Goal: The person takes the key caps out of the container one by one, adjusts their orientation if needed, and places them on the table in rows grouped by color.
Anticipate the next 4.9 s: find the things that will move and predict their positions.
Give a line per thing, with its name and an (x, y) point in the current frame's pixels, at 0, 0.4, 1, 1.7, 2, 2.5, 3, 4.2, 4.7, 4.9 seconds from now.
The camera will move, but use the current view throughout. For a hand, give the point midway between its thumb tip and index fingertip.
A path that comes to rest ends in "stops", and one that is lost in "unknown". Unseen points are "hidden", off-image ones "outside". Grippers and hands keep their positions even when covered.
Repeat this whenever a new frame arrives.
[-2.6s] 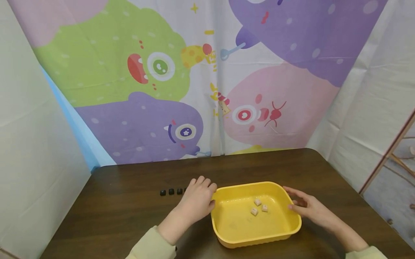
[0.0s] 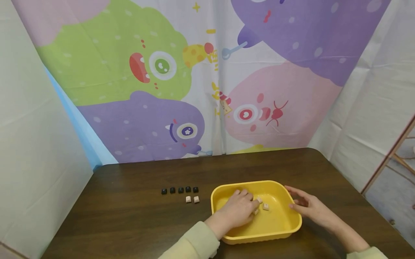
beige key cap: (256, 211) (255, 213) (250, 211) (238, 206) (231, 202) (217, 197) (204, 194) (181, 196) (182, 200) (182, 200)
left hand: (254, 204) (254, 203) (246, 204) (234, 201) (228, 198) (214, 194) (202, 192) (180, 193) (180, 197) (180, 197)

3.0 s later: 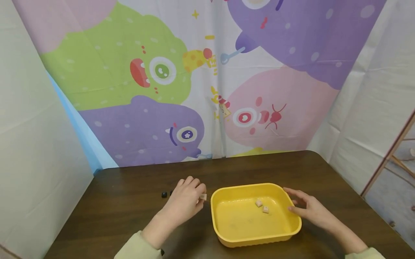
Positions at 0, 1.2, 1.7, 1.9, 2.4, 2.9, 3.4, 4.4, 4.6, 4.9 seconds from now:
beige key cap: (204, 196) (181, 199) (182, 203) (182, 203) (182, 203) hidden hidden (180, 203) stops
left hand: (201, 194) (180, 196) (180, 199) (180, 200) (180, 198) (187, 193) (198, 188) (226, 183) (232, 184) (241, 187)

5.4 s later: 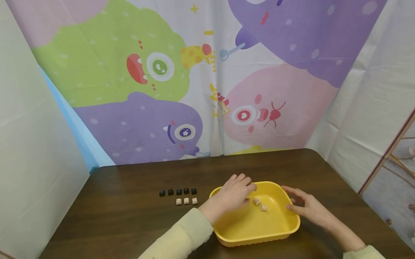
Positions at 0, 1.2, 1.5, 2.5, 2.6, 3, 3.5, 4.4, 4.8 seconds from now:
left hand: (248, 191) (252, 201) (250, 203) (250, 204) (250, 204) (249, 203) (247, 201) (238, 195) (231, 190)

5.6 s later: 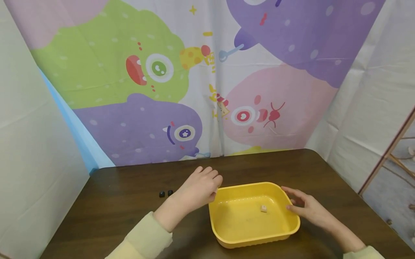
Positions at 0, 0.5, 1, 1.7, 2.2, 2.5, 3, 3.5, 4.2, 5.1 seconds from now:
beige key cap: hidden (197, 189) (180, 190) (169, 198) (169, 201) (170, 202) hidden hidden hidden (170, 203)
left hand: (211, 186) (195, 184) (179, 186) (169, 195) (170, 197) (171, 199) (173, 195) (180, 191) (203, 186) (241, 193)

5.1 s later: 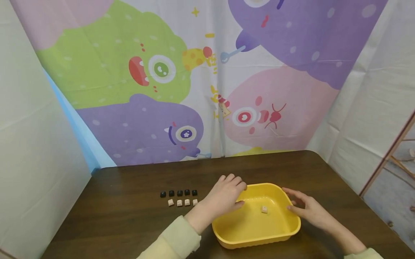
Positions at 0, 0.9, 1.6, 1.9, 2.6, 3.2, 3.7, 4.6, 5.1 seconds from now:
left hand: (242, 193) (257, 200) (258, 206) (259, 209) (258, 209) (253, 211) (247, 209) (235, 203) (226, 195)

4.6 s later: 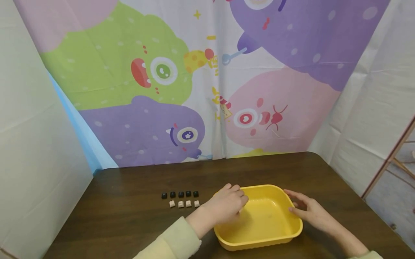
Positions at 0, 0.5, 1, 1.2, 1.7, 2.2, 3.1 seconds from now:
beige key cap: hidden hidden hidden (212, 193) (192, 189) (173, 194) (162, 203)
left hand: (237, 204) (227, 197) (215, 191) (207, 190) (189, 187) (173, 192) (162, 200)

